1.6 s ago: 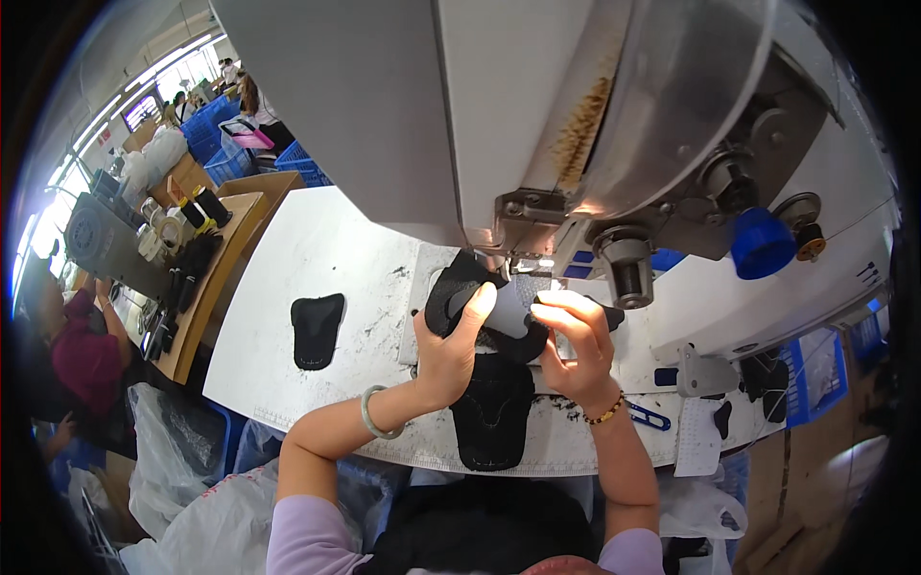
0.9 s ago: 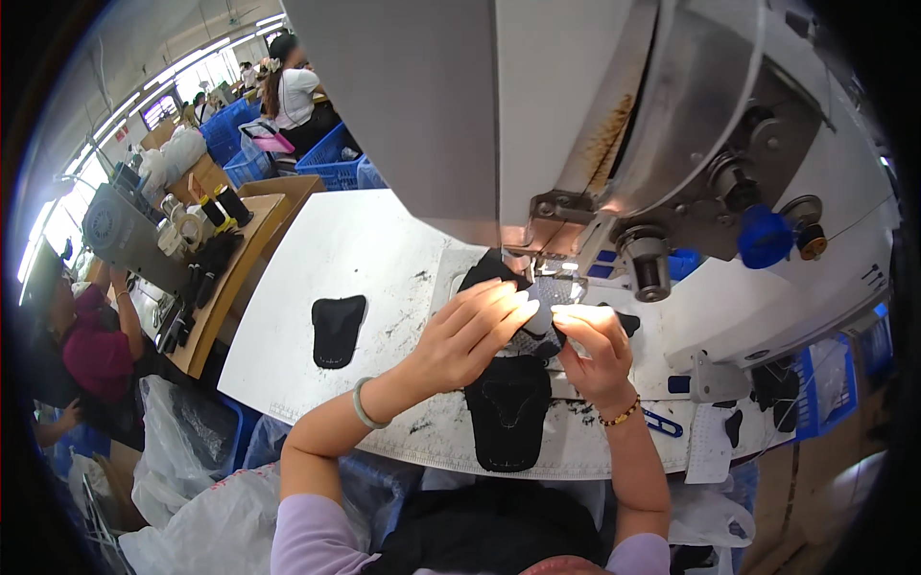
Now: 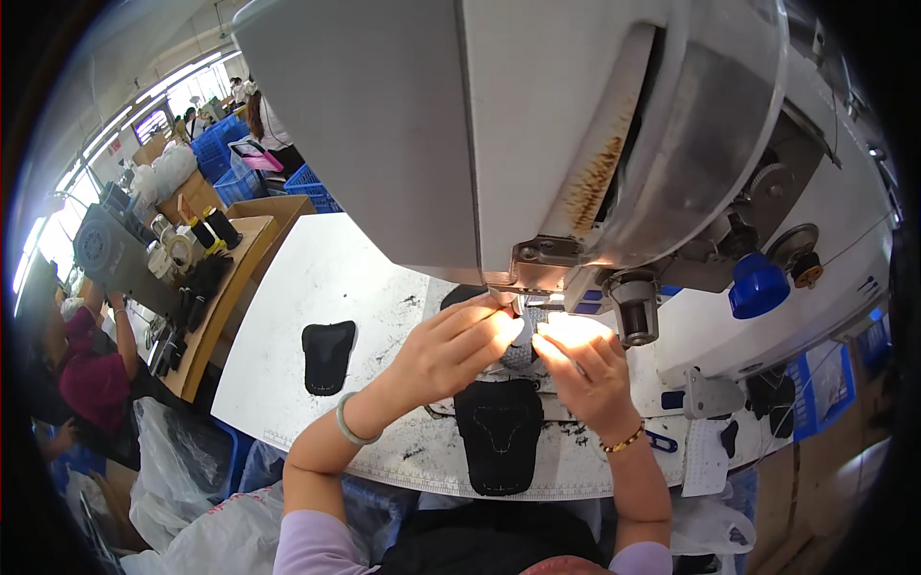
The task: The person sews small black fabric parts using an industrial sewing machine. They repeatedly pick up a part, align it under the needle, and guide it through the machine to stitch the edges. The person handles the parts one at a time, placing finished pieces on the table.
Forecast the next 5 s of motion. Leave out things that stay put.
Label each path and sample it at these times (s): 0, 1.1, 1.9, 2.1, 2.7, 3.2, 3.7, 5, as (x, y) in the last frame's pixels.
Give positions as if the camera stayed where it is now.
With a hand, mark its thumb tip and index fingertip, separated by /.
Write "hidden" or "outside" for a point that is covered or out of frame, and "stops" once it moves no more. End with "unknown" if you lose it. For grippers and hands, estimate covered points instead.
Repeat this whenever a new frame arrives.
black mesh shoe tongue with patch: (514, 333) (509, 323) (517, 324) (520, 326) (486, 324) (515, 356) (524, 349) (511, 322)
left hand: (489, 347)/(512, 327) (483, 318)/(501, 308) (474, 335)/(499, 319) (480, 342)/(508, 322) (472, 326)/(491, 293) (486, 365)/(511, 331) (493, 358)/(513, 324) (473, 321)/(497, 309)
right hand: (548, 359)/(536, 347) (535, 348)/(534, 325) (527, 353)/(523, 333) (534, 351)/(532, 329) (537, 340)/(537, 322) (530, 376)/(527, 366) (547, 371)/(539, 357) (534, 353)/(526, 329)

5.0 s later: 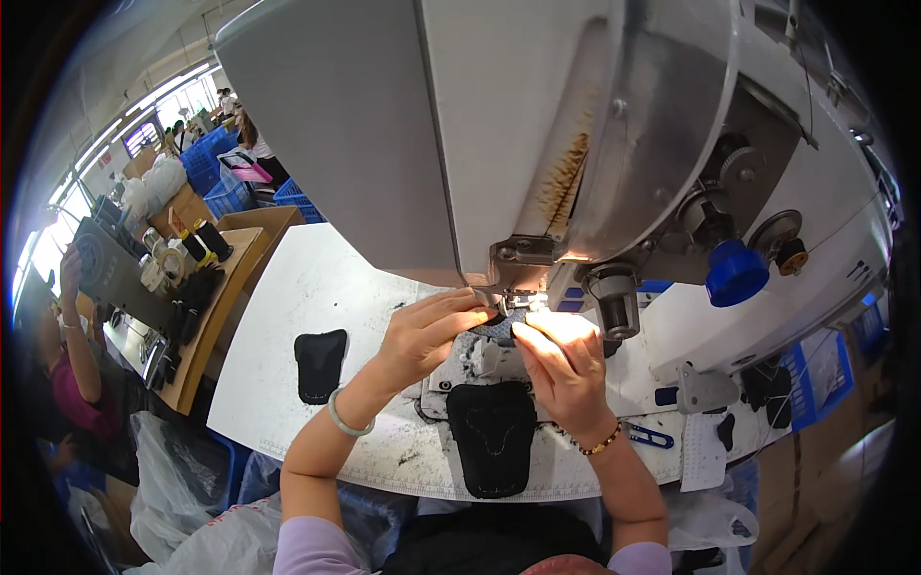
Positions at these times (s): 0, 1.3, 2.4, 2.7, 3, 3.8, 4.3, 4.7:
black mesh shoe tongue with patch: (499, 323) (469, 353) (520, 355) (512, 352) (506, 348) (500, 337) (362, 310) (329, 350)
left hand: (462, 324)/(485, 311) (468, 326)/(487, 303) (515, 358)/(513, 340) (505, 346)/(506, 334) (499, 337)/(498, 319) (484, 305)/(490, 292) (343, 295)/(355, 291) (318, 344)/(298, 336)
right hand: (524, 354)/(514, 330) (510, 369)/(497, 352) (550, 352)/(558, 327) (570, 357)/(554, 335) (576, 352)/(551, 329) (564, 350)/(552, 342) (654, 298)/(648, 282) (636, 299)/(631, 283)

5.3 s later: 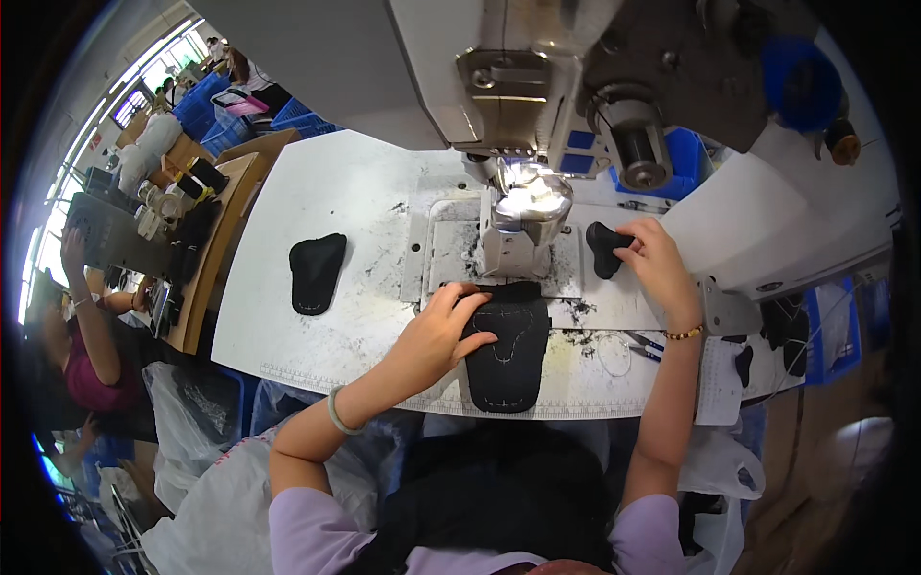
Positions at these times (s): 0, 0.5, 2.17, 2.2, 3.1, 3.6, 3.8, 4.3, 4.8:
black mesh shoe tongue: (505, 352) (473, 314) (497, 299) (500, 299) (498, 237) (500, 238) (496, 239) (494, 225) (493, 220)
small black T-shaped patch: (606, 249) (609, 251) (501, 287) (504, 286) (497, 205) (496, 210) (491, 211) (485, 199) (483, 197)
left hand: (491, 340)/(488, 300) (461, 285)/(461, 275) (493, 268)/(506, 271) (494, 265)/(509, 269) (477, 175)/(490, 180) (485, 199)/(490, 208) (480, 195)/(488, 196) (481, 184)/(489, 178) (477, 184)/(491, 183)
right hand: (621, 251)/(622, 235) (627, 251)/(624, 237) (550, 315)/(526, 315) (544, 320)/(514, 325) (538, 264)/(509, 217) (535, 262)/(516, 223) (529, 267)/(514, 227) (557, 260)/(529, 226) (569, 244)/(543, 217)

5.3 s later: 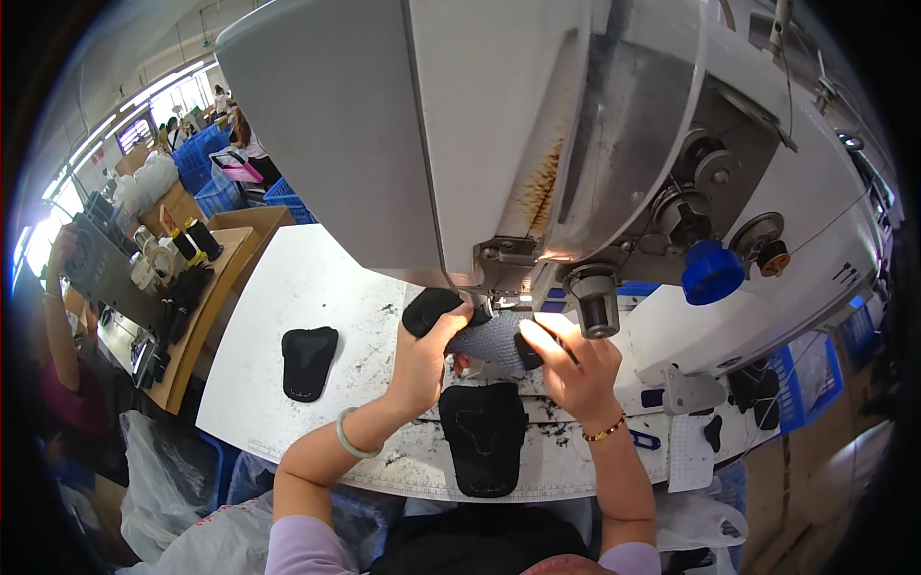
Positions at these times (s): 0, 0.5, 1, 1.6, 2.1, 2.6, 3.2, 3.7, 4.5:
small black T-shaped patch: (468, 316) (451, 320) (457, 332) (469, 339) (487, 342) (479, 336) (494, 331) (504, 339) hidden
left hand: (459, 307)/(470, 313) (468, 317)/(477, 323) (462, 300)/(469, 289) (466, 316)/(470, 307) (482, 326)/(488, 329) (434, 364)/(447, 342) (471, 363)/(494, 340) (468, 364)/(491, 337) (462, 320)/(472, 310)
right hand: (548, 343)/(528, 331) (558, 340)/(535, 326) (564, 331)/(543, 307) (550, 343)/(535, 328) (533, 363)/(522, 340) (523, 362)/(510, 353) (534, 348)/(526, 341) (532, 366)/(517, 354) (508, 355)/(501, 333)

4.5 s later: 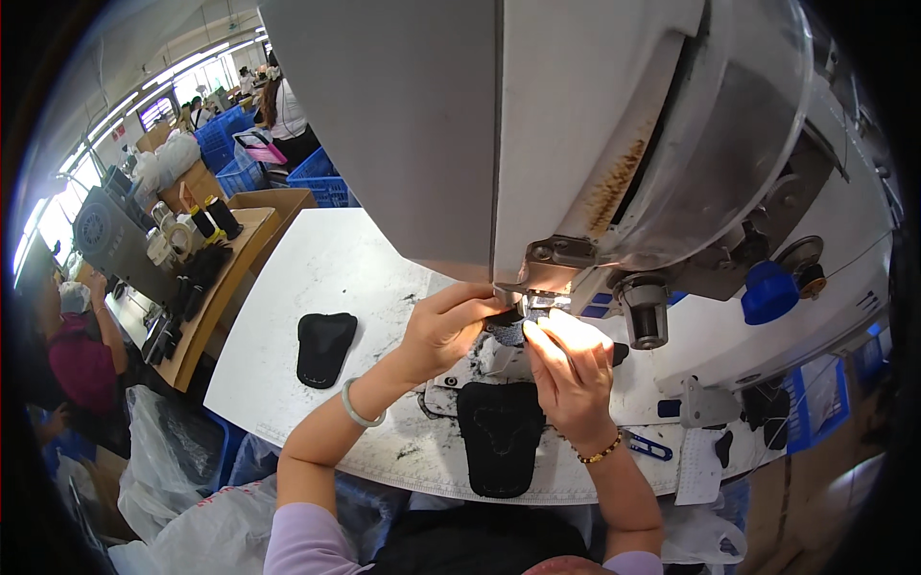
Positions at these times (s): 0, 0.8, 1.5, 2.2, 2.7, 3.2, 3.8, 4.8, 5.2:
black mesh shoe tongue: (507, 326) (525, 322) (522, 323) (507, 351) (520, 360) (516, 340) (508, 327) (496, 320) (486, 337)
small black T-shaped patch: hidden hidden hidden (497, 343) (521, 350) (517, 330) hidden hidden (484, 315)
left hand: (487, 317)/(499, 307) (474, 328)/(502, 316) (491, 345)/(513, 322) (479, 354)/(510, 320) (483, 368)/(515, 327) (488, 337)/(507, 313) (484, 319)/(497, 303) (463, 285)/(465, 273) (493, 299)/(505, 287)
right hand: (532, 356)/(527, 333) (525, 354)/(525, 337) (545, 339)/(548, 321) (528, 363)/(535, 356) (543, 374)/(539, 366) (546, 360)/(536, 344) (539, 347)/(538, 330) (536, 339)/(539, 321) (537, 341)/(540, 322)

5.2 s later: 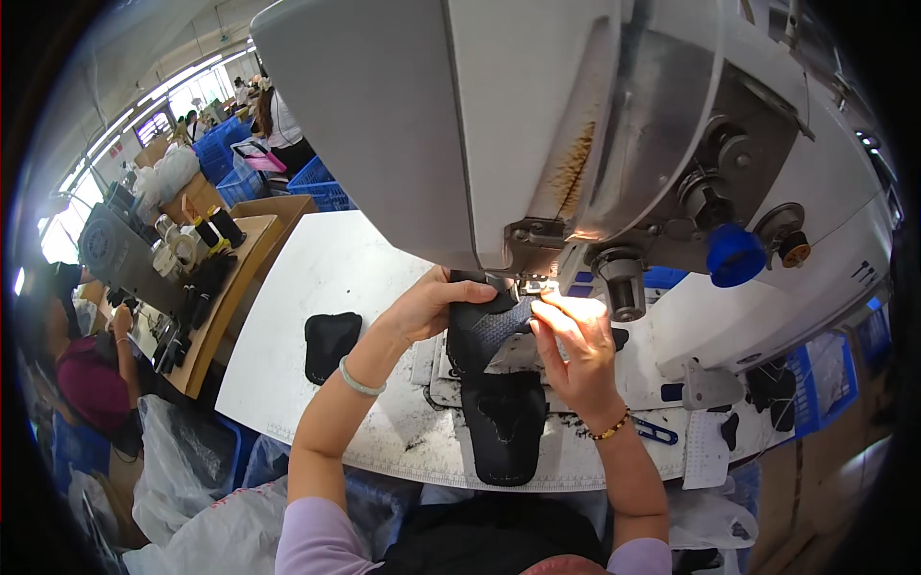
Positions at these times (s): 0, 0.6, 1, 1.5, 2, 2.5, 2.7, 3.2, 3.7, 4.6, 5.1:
black mesh shoe tongue: (485, 326) (484, 334) (507, 339) (525, 337) (518, 332) (500, 326) (505, 322) (365, 284) (335, 343) (339, 351) (339, 351)
small black T-shaped patch: (482, 305) (483, 321) (494, 325) (508, 321) (500, 311) (493, 299) (497, 298) (365, 273) (336, 335) (341, 342) (341, 342)
black mesh shoe tongue: (504, 428) (504, 428) (504, 428) (504, 428) (504, 428) (504, 428) (504, 428) (504, 428) (504, 428) (507, 397) (507, 378)
small black T-shaped patch: (619, 338) (619, 338) hidden hidden hidden hidden hidden (604, 340) (599, 339) (513, 414) (508, 379)
left hand: (490, 289)/(502, 277) (488, 306)/(500, 289) (502, 328)/(506, 304) (519, 331)/(514, 311) (508, 313)/(505, 298) (490, 292)/(502, 288) (483, 295)/(492, 283) (345, 263)/(356, 262) (318, 331)/(300, 323) (493, 380)/(496, 376) (514, 370)/(519, 362)
right hand: (534, 328)/(536, 309) (523, 356)/(510, 340) (544, 359)/(541, 342) (554, 353)/(558, 326) (567, 345)/(550, 329) (554, 352)/(538, 334) (605, 316)/(601, 309) (619, 339)/(619, 319) (617, 336)/(623, 323) (533, 410)/(535, 401) (533, 362)/(548, 354)

